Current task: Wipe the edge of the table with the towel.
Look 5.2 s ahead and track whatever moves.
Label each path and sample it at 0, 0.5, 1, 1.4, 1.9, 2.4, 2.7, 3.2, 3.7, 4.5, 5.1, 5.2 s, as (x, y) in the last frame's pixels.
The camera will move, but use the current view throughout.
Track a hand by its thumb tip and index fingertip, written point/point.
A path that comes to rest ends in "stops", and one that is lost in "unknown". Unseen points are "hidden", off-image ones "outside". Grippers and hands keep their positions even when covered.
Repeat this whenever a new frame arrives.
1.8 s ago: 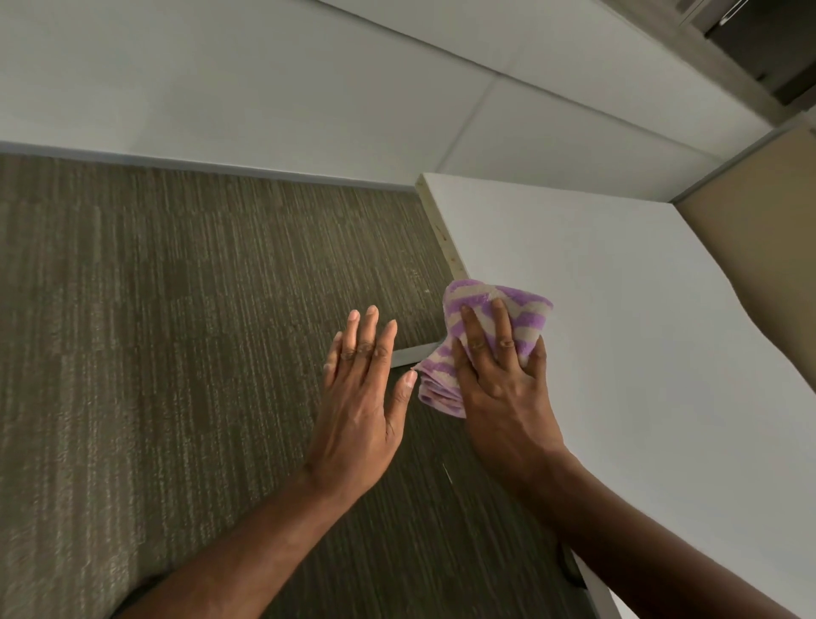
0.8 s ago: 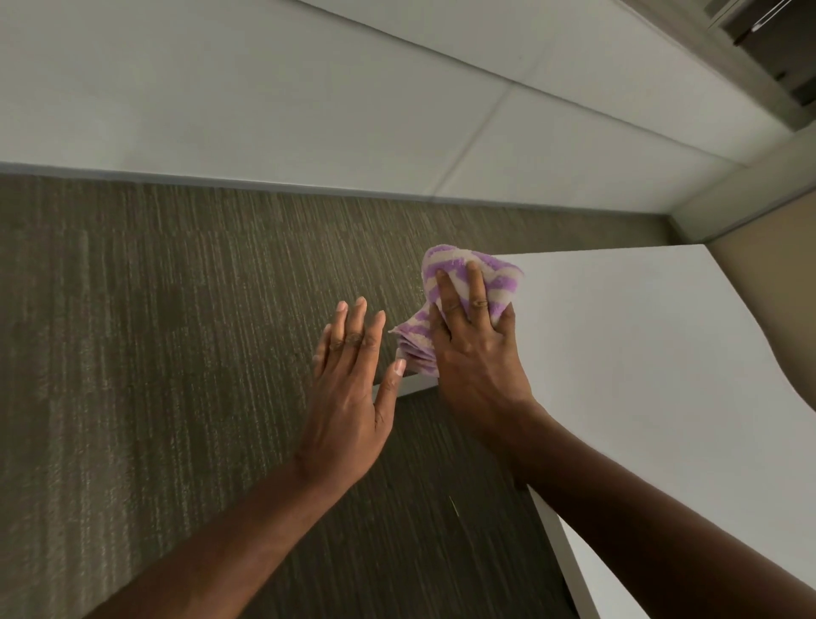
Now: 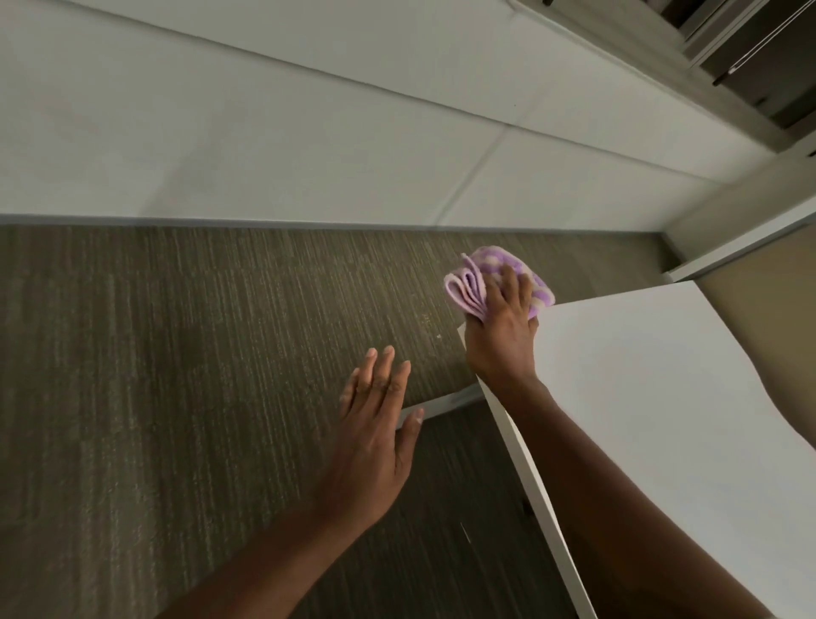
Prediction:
purple and cream zigzag towel: (495, 281) (563, 288) (586, 271) (597, 269) (589, 268) (579, 276) (574, 280) (567, 283) (531, 292) (472, 305) (501, 299) (512, 293)
left hand: (416, 409)/(404, 361) (485, 382)/(469, 332) (505, 382)/(498, 332) (515, 392)/(524, 354) (513, 403)/(525, 364) (507, 410)/(535, 389) (513, 400)/(523, 362) (509, 404)/(520, 364) (507, 401)/(520, 359) (509, 395)/(518, 385) (507, 393)/(518, 360) (507, 389)/(520, 359)
right hand: (475, 312)/(481, 270) (547, 304)/(555, 275) (574, 284)/(571, 262) (584, 280)/(583, 259) (576, 280)/(580, 265) (566, 285)/(566, 280) (563, 285)/(572, 294) (557, 286)/(565, 295) (522, 293)/(523, 302) (470, 311)/(463, 310) (502, 302)/(497, 305) (513, 297)/(508, 295)

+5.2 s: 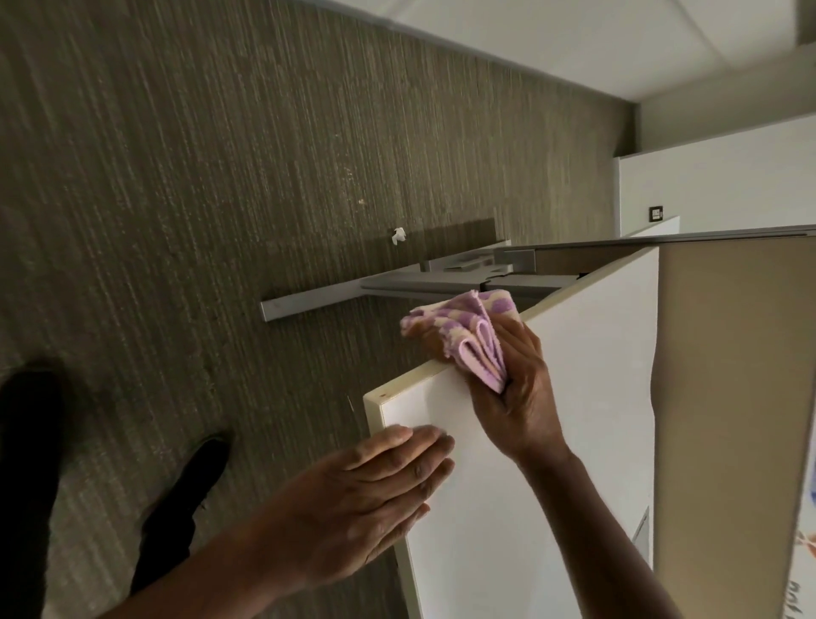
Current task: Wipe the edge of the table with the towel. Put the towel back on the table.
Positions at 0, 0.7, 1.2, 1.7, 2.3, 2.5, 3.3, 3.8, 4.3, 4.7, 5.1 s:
purple and cream zigzag towel: (465, 332) (564, 280) (542, 283) (457, 327) (360, 400) (345, 425) (446, 526) (658, 615) outside outside outside
left hand: (415, 495)/(445, 443) (414, 495)/(441, 444) (414, 497)/(444, 444) (421, 512)/(444, 461) (317, 522)/(332, 491) (250, 486)/(273, 462) (457, 561)/(467, 502) outside/(652, 559) outside/(761, 593) outside outside/(773, 567)
right hand: (465, 352)/(458, 324) (550, 284)/(554, 274) (542, 284)/(544, 283) (459, 335)/(467, 312) (370, 412)/(340, 396) (348, 436)/(324, 407) (346, 576)/(406, 463) outside/(603, 515) outside outside outside/(806, 615)

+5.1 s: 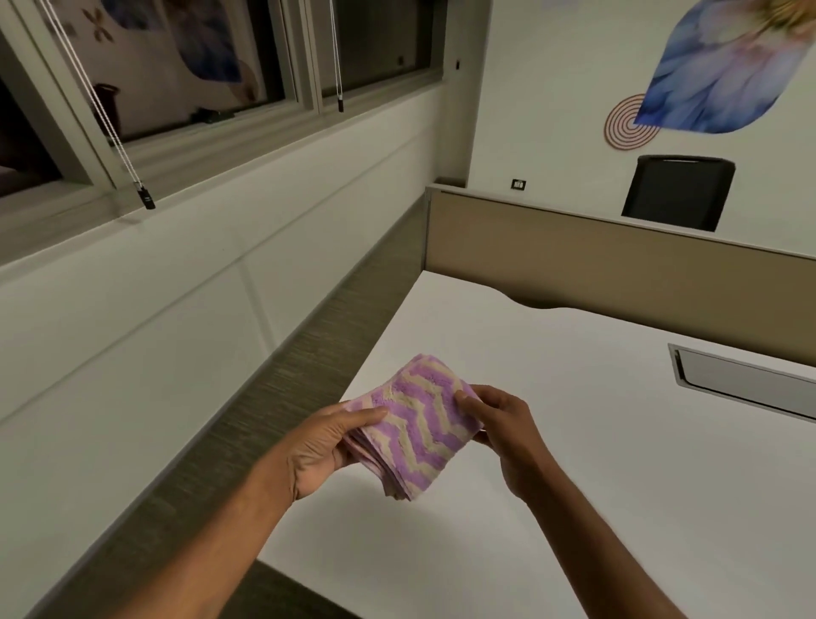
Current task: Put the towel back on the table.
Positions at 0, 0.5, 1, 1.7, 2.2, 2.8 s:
purple and cream zigzag towel: (412, 425) (420, 371) (428, 336) (463, 302) (471, 302) (470, 308)
left hand: (388, 417)/(391, 407) (396, 383)/(396, 382) (410, 333)/(409, 328) (443, 304)/(436, 290) (451, 307)/(443, 291) (447, 313)/(441, 294)
right hand: (458, 389)/(450, 394) (464, 358)/(457, 359) (457, 335)/(457, 338) (484, 311)/(490, 310) (489, 311)/(501, 308) (485, 321)/(500, 316)

